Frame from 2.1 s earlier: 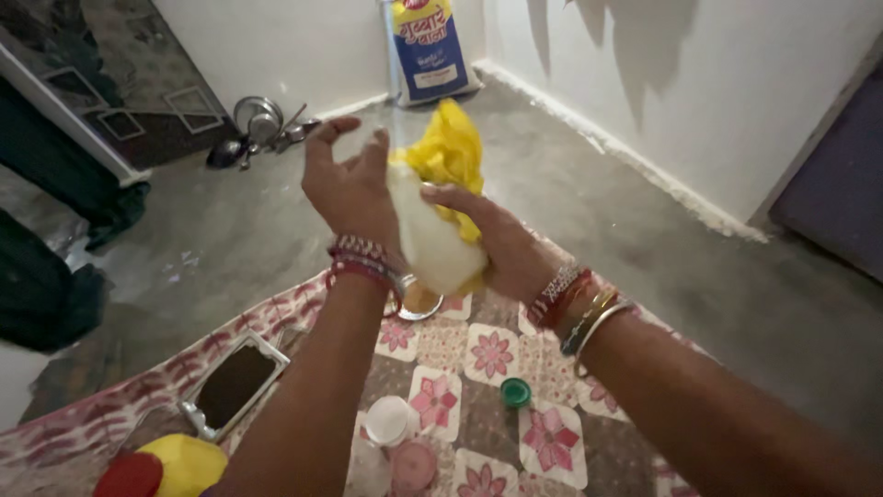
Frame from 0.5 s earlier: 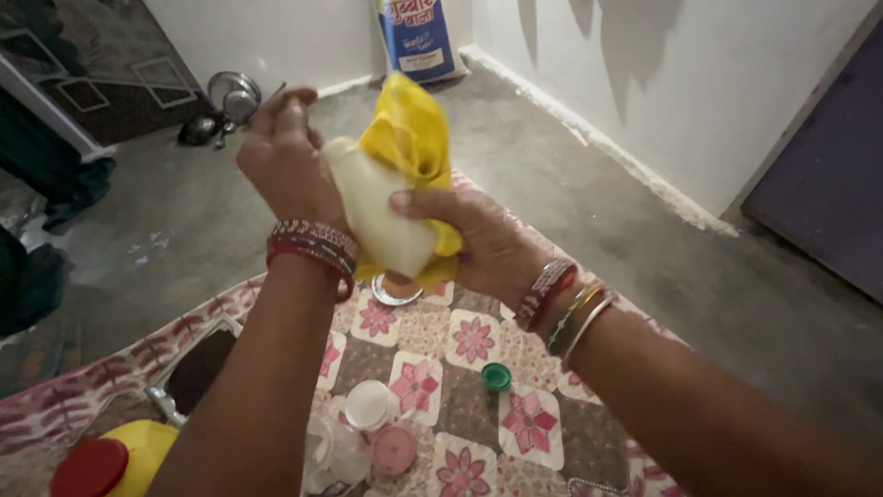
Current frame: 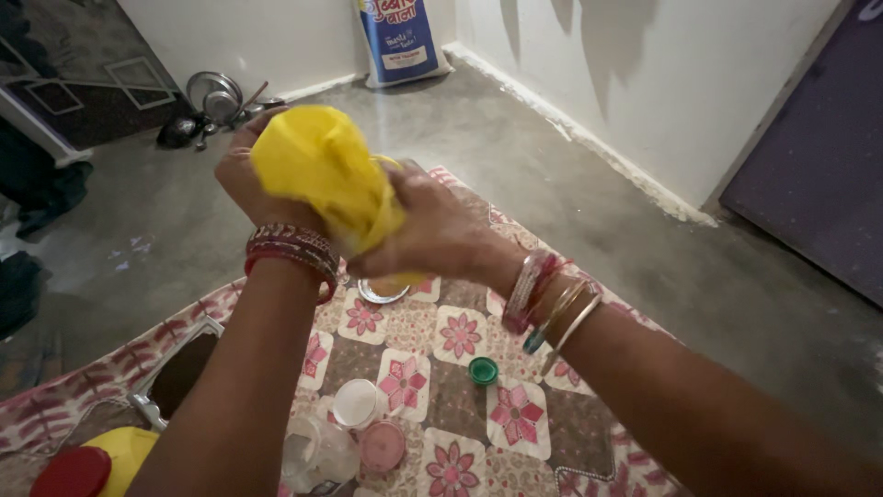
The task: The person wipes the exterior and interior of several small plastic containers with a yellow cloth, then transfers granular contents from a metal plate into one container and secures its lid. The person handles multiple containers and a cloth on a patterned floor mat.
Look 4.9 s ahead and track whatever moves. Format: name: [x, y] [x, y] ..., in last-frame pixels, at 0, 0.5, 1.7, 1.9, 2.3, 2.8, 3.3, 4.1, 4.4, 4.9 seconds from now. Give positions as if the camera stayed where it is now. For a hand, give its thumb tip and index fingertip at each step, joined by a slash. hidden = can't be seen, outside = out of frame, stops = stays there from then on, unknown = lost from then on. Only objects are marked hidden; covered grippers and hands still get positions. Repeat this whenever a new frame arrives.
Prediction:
small cream plastic bottle: hidden hidden [356, 251] [351, 268] [344, 250] [338, 271] [336, 245] [355, 239] [353, 229] [316, 238]
yellow cloth: [328, 177] [357, 198] [390, 195] [362, 217] [372, 188] [330, 215] [355, 197] [388, 147] [423, 142] [332, 184]
left hand: [274, 117]/[284, 106] [339, 162]/[331, 167] [286, 193]/[288, 171] [310, 200]/[316, 185] [282, 180]/[273, 167] [289, 186]/[278, 174] [326, 187]/[357, 173] [311, 195]/[344, 170] [292, 184]/[323, 176] [263, 192]/[297, 143]
right hand: [357, 276]/[353, 184] [373, 285]/[378, 217] [382, 261]/[361, 237] [366, 308]/[363, 243] [372, 266]/[357, 232] [360, 303]/[353, 227] [355, 279]/[360, 208] [405, 165]/[399, 173] [440, 151]/[419, 161] [358, 211]/[372, 182]

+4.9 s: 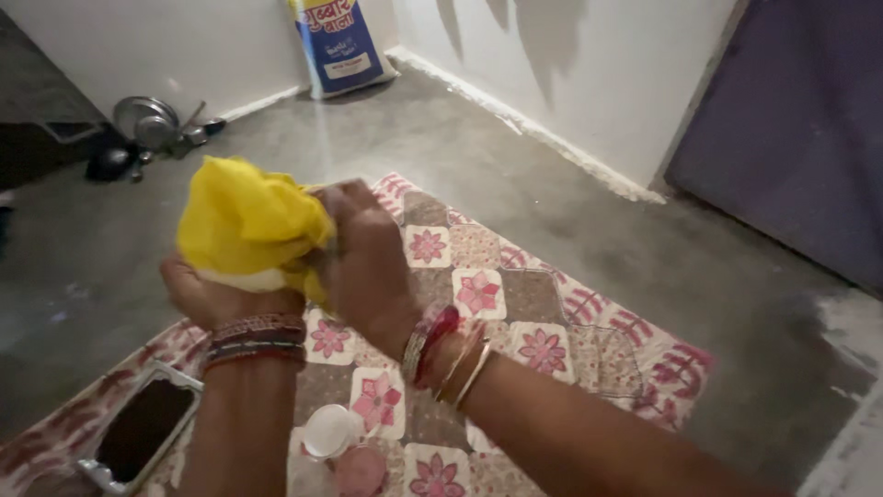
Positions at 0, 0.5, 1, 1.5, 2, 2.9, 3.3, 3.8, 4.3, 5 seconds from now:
small cream plastic bottle: [248, 276] [254, 263] [260, 249] [337, 344] [326, 282] [302, 281] [291, 280] [330, 286] [336, 297] [344, 340]
yellow cloth: [251, 221] [260, 254] [335, 205] [274, 220] [371, 249] [308, 273] [388, 230] [347, 238] [358, 245] [440, 355]
left hand: [180, 235]/[214, 177] [191, 235]/[235, 187] [224, 209]/[246, 197] [371, 281]/[351, 232] [344, 292]/[289, 213] [334, 284]/[303, 217] [276, 223]/[239, 213] [268, 210]/[282, 202] [299, 224]/[293, 219] [322, 307]/[298, 311]
right hand: [285, 246]/[296, 214] [299, 257]/[306, 224] [359, 218]/[369, 195] [305, 223]/[340, 209] [376, 231]/[376, 231] [330, 276]/[331, 264] [368, 211]/[360, 194] [353, 246]/[337, 238] [358, 254]/[355, 250] [472, 291]/[450, 302]

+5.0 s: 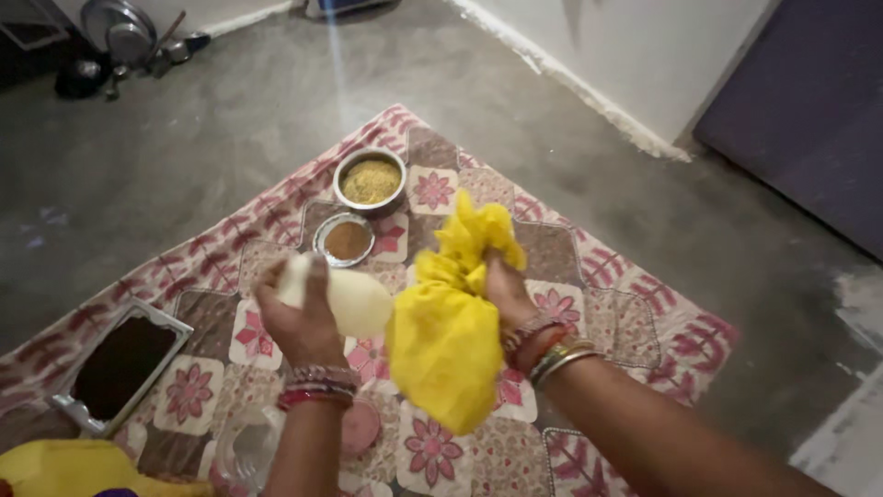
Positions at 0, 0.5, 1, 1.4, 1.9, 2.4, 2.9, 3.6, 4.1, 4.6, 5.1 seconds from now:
small cream plastic bottle: [342, 297] [368, 334] [377, 333] [381, 328] [379, 338] stops
yellow cloth: [448, 315] [424, 341] [410, 328] [413, 330] [493, 336] [515, 321] [454, 235] [386, 218] [327, 209] [362, 175] [378, 250]
green lid: [459, 328] [459, 328] [459, 328] [459, 328] [459, 328] [460, 313] [434, 257] [364, 232] hidden hidden hidden
left hand: [317, 257]/[288, 260] [389, 331]/[363, 314] [389, 330]/[371, 318] [391, 336]/[373, 315] [453, 349]/[455, 333] [465, 325]/[461, 325] [440, 267]/[452, 261] [366, 251]/[382, 232] [338, 228]/[345, 204] [313, 232]/[340, 202] [349, 256]/[376, 249]
right hand: [489, 247]/[462, 257] [436, 313]/[429, 311] [415, 337]/[414, 330] [416, 336]/[415, 323] [501, 313]/[496, 309] [539, 283]/[517, 281] [454, 230]/[445, 230] [386, 180]/[359, 188] [332, 227]/[351, 188] [344, 200]/[352, 168] [350, 224]/[354, 217]

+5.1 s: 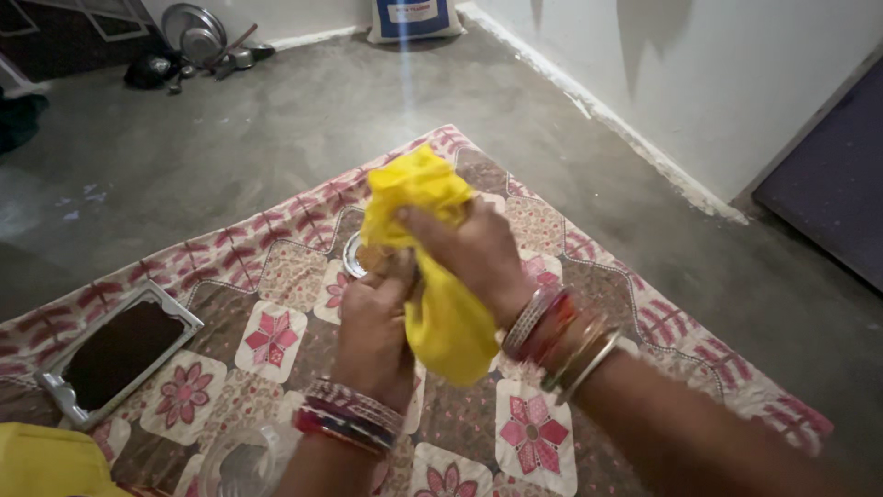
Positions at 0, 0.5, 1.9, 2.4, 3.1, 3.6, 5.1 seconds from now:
small cream plastic bottle: [397, 364] [397, 364] [397, 364] [397, 364] [397, 364] [380, 364] [402, 343]
yellow cloth: [428, 248] [465, 282] [422, 331] [571, 401] [644, 392] stops
green lid: hidden [428, 282] [397, 286] [450, 357] [502, 357] [507, 365] [511, 357]
left hand: [396, 247]/[427, 246] [379, 269]/[421, 259] [408, 239]/[428, 239] [445, 312]/[454, 330] [497, 363]/[489, 350] [434, 358]/[420, 325] [405, 291]/[385, 261]
right hand: [406, 206]/[408, 203] [471, 197]/[433, 206] [425, 285]/[413, 284] [526, 373]/[528, 362] [513, 368]/[507, 366] [515, 377]/[515, 374] [400, 356]/[407, 349]

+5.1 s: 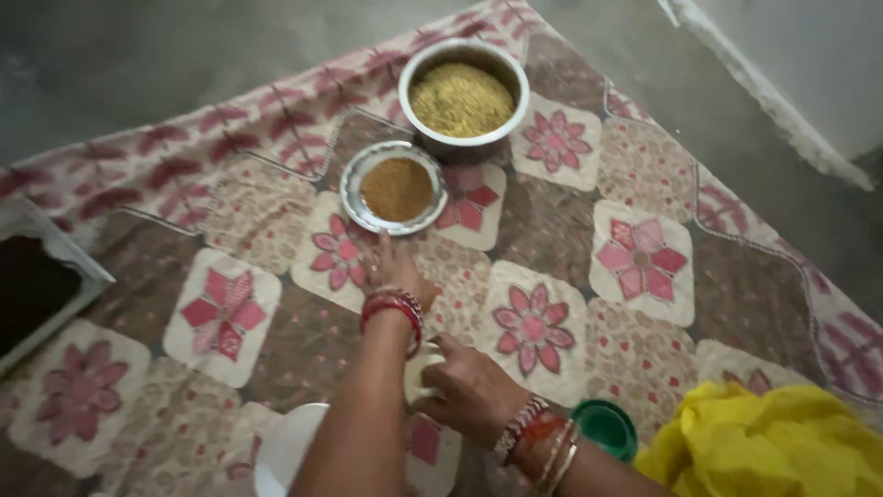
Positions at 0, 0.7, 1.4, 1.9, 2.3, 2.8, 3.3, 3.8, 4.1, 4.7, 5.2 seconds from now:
small cream plastic bottle: [422, 376] [432, 385] [529, 449] [499, 471] [479, 446] [457, 421] [452, 427] [456, 436] [451, 437] [488, 449] [480, 429]
small metal plate of brown seeds: [393, 188] [404, 225] [442, 352] [470, 436] [489, 450] stops
left hand: [428, 283]/[401, 234] [423, 306]/[423, 280] [476, 438]/[479, 404] outside/[492, 483] [492, 487]/[450, 403] [467, 452]/[438, 386] [466, 443]/[437, 391] [463, 442]/[439, 397] [463, 449]/[440, 396] [511, 449]/[483, 398] [511, 434]/[481, 389]
right hand: [421, 410]/[432, 395] [426, 418]/[432, 402] [527, 484]/[538, 447] [504, 472]/[533, 427] [474, 446]/[484, 414] [526, 419]/[525, 402] [469, 451]/[464, 378] [480, 399]/[485, 386] [499, 402]/[493, 392] [492, 418]/[494, 414] [490, 427]/[493, 427]

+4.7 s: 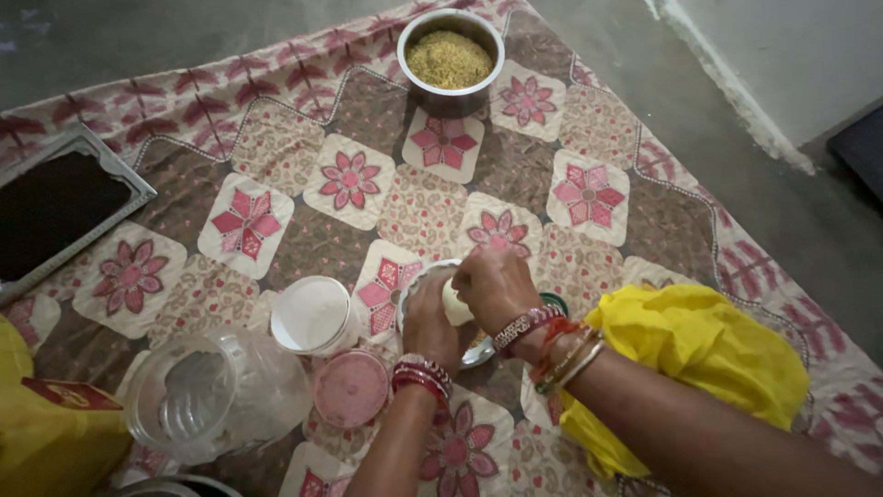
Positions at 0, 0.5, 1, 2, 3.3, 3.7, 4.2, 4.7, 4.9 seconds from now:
small cream plastic bottle: [455, 302] [450, 293] [434, 289] [414, 283] [448, 298] [432, 283] [400, 274] [411, 287] [421, 294]
left hand: [474, 312]/[454, 272] [475, 305]/[453, 270] [456, 305]/[424, 267] [435, 294]/[408, 261] [475, 306]/[452, 270] [450, 301]/[423, 258] [421, 288]/[389, 250] [429, 303]/[405, 262] [437, 306]/[416, 268]
right hand: [460, 285]/[462, 284] [456, 282]/[460, 287] [455, 270]/[450, 267] [456, 303]/[456, 302] [451, 291]/[451, 292] [455, 267]/[453, 261] [454, 337]/[455, 299] [459, 303]/[461, 299] [461, 291]/[460, 287]

